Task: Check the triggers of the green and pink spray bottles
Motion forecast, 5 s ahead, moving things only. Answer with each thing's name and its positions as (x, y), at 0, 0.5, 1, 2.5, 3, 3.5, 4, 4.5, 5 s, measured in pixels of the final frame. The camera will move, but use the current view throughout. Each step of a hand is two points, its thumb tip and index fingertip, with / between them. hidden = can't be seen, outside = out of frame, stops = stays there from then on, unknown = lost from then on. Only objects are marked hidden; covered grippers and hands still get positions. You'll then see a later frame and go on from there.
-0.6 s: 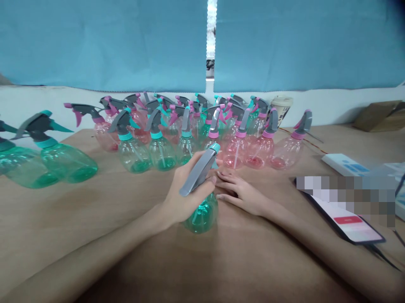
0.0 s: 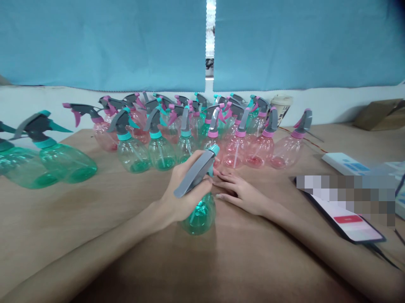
green spray bottle: (199, 210) (197, 211) (199, 208) (199, 208) (106, 207) (97, 173) (104, 166) (102, 158) (102, 158)
green spray bottle: (133, 153) (133, 153) (133, 153) (133, 153) (133, 153) (132, 160) (134, 161) (127, 173) (133, 239)
left hand: (210, 181)/(211, 174) (212, 181)/(213, 172) (213, 176)/(216, 160) (208, 212)/(199, 178) (104, 209)/(97, 192) (93, 168)/(83, 163) (101, 159)/(88, 148) (90, 185)/(87, 169) (142, 204)/(142, 178)
right hand: (219, 199)/(211, 182) (219, 199)/(211, 181) (219, 198)/(212, 181) (214, 195)/(209, 187) (146, 175)/(149, 166) (113, 160)/(138, 142) (116, 160)/(137, 146) (108, 176)/(132, 155) (109, 258)/(135, 202)

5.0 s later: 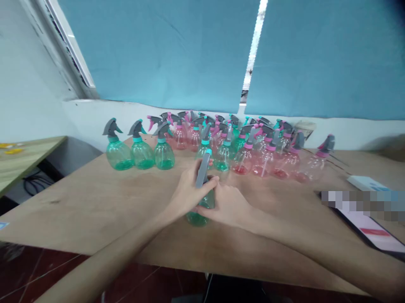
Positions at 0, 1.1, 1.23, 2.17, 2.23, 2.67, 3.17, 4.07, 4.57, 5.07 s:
green spray bottle: (200, 204) (251, 192) stops
left hand: (216, 177)/(212, 163) (259, 176)/(264, 170) (260, 175)/(263, 170) unknown
right hand: (192, 208)/(201, 180) (257, 199)/(251, 181) stops

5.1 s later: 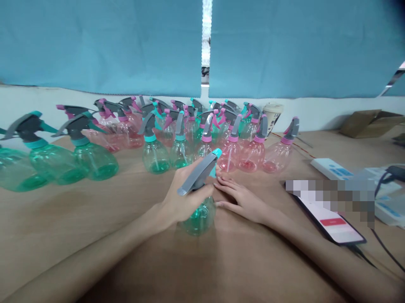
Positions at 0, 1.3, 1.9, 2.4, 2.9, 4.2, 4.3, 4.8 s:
left hand: (207, 186)/(208, 184) (210, 186)/(206, 182) (208, 185)/(206, 183) (208, 183)/(208, 181) (211, 182)/(211, 176) (212, 180)/(209, 174) (212, 180)/(209, 173) (207, 182)/(208, 179)

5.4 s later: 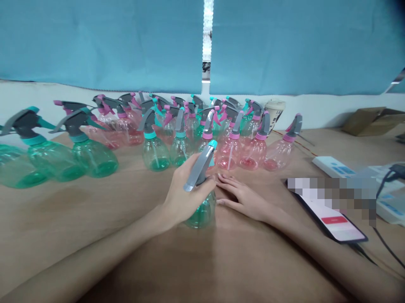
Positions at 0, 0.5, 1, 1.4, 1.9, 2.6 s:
green spray bottle: (199, 205) (200, 206) (200, 205) (198, 207) (198, 208) (149, 210)
left hand: (210, 179)/(211, 171) (210, 180)/(213, 171) (211, 179)/(210, 174) (208, 181)/(207, 182) (207, 181)/(207, 179) (167, 174)/(165, 157)
right hand: (219, 205)/(213, 181) (219, 204)/(214, 180) (219, 204)/(214, 180) (219, 205)/(213, 182) (219, 204)/(214, 180) (148, 229)/(164, 187)

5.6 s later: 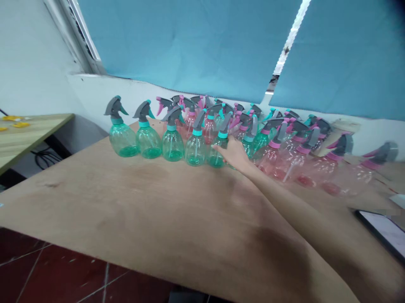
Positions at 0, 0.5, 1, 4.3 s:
green spray bottle: (218, 151) (222, 163) (238, 181) (274, 204)
right hand: (214, 146)/(223, 142) (219, 159)/(228, 149) (238, 179)/(246, 173) (277, 200)/(267, 186)

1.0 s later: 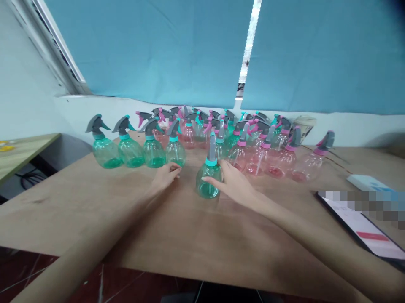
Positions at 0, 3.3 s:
green spray bottle: (209, 179) (251, 186)
left hand: (183, 170)/(183, 171) (249, 173)/(252, 163)
right hand: (205, 177)/(215, 171) (246, 193)/(240, 182)

